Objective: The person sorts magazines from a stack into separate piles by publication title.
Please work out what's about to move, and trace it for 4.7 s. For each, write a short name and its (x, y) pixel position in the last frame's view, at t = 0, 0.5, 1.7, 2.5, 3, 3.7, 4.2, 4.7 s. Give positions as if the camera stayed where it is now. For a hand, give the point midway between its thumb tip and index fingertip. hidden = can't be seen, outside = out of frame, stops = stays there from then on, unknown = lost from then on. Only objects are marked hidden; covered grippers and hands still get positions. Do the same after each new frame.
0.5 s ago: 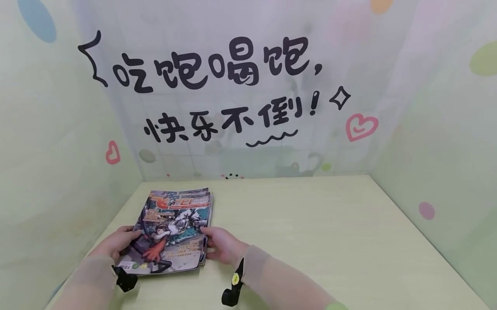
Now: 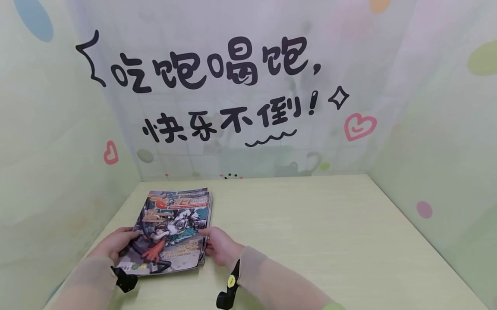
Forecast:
stack of magazines: (172, 232) (171, 232) (170, 230) (170, 230) (189, 225) (226, 218) (242, 215) (254, 213)
comic magazine with orange title: (171, 231) (171, 230) (169, 229) (169, 228) (188, 224) (225, 216) (242, 214) (254, 212)
left hand: (131, 229) (132, 227) (130, 227) (131, 226) (150, 221) (188, 215) (204, 212) (217, 209)
right hand: (191, 231) (190, 233) (190, 240) (192, 239) (210, 235) (250, 226) (266, 224) (278, 221)

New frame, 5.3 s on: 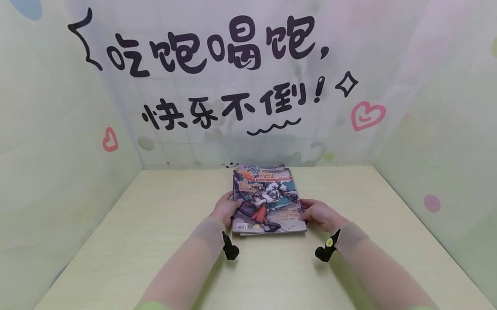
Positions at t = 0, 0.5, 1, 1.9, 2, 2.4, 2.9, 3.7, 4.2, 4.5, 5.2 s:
comic magazine with orange title: (266, 199) (266, 199) (267, 199) (266, 199) (266, 199) (267, 199) (267, 198) (268, 194) (271, 195) (286, 195) (324, 188)
left hand: (230, 194) (229, 195) (230, 203) (230, 208) (230, 208) (230, 207) (231, 206) (230, 207) (236, 208) (249, 208) (292, 199)
right hand: (290, 209) (290, 209) (289, 207) (287, 207) (287, 207) (287, 208) (287, 208) (292, 203) (298, 204) (310, 202) (350, 202)

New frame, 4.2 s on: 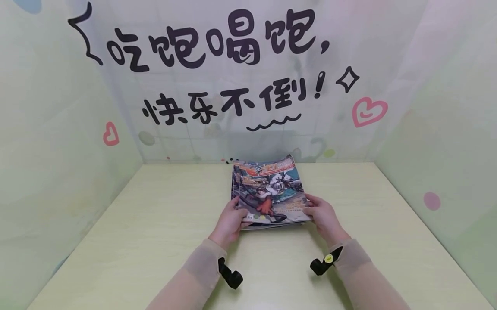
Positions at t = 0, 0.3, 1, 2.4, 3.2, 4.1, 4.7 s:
comic magazine with orange title: (269, 191) (284, 191) (323, 185) (330, 192) (335, 194) stops
left hand: (234, 204) (247, 204) (291, 195) (291, 201) (223, 197) (226, 208) (225, 209)
right hand: (296, 201) (309, 199) (349, 199) (349, 193) (294, 200) (288, 208) (287, 209)

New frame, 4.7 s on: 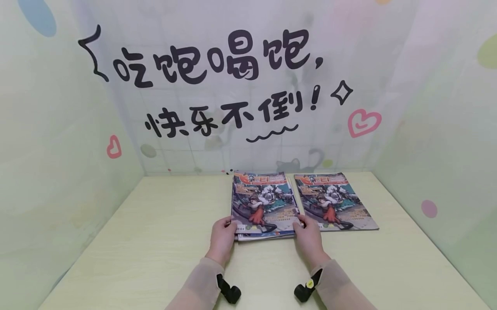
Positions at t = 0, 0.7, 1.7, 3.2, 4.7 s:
comic magazine with orange title: (263, 202) (263, 209) (263, 211) (285, 206) (335, 203)
left hand: (226, 219) (223, 226) (224, 226) (247, 217) (305, 221)
right hand: (287, 218) (288, 229) (288, 226) (310, 222) (362, 217)

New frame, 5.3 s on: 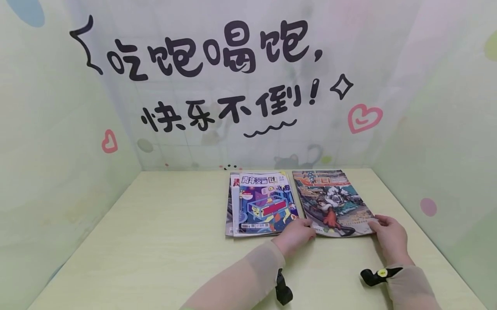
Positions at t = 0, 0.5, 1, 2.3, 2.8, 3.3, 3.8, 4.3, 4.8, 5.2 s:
left hand: (306, 226) (299, 224) (260, 213) (233, 214) (233, 213) (237, 209) (230, 210) (229, 212) (229, 211) (223, 208)
right hand: (363, 218) (361, 212) (312, 210) (285, 211) (284, 212) (284, 212) (284, 209) (285, 210) (285, 213) (279, 211)

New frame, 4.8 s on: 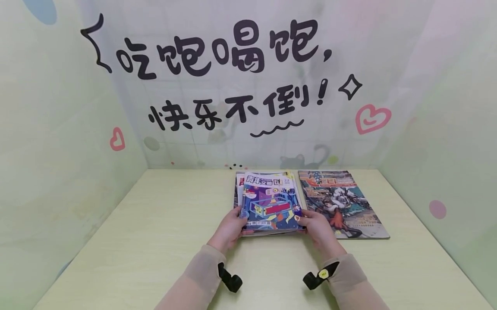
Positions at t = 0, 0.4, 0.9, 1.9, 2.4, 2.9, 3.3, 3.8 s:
purple illustrated magazine: (271, 201) (264, 197) (238, 197) (195, 204) (191, 203) stops
left hand: (236, 210) (230, 208) (202, 209) (159, 216) (153, 213) unknown
right hand: (291, 214) (285, 211) (257, 207) (208, 218) (201, 220) (207, 223) (233, 213) (267, 205)

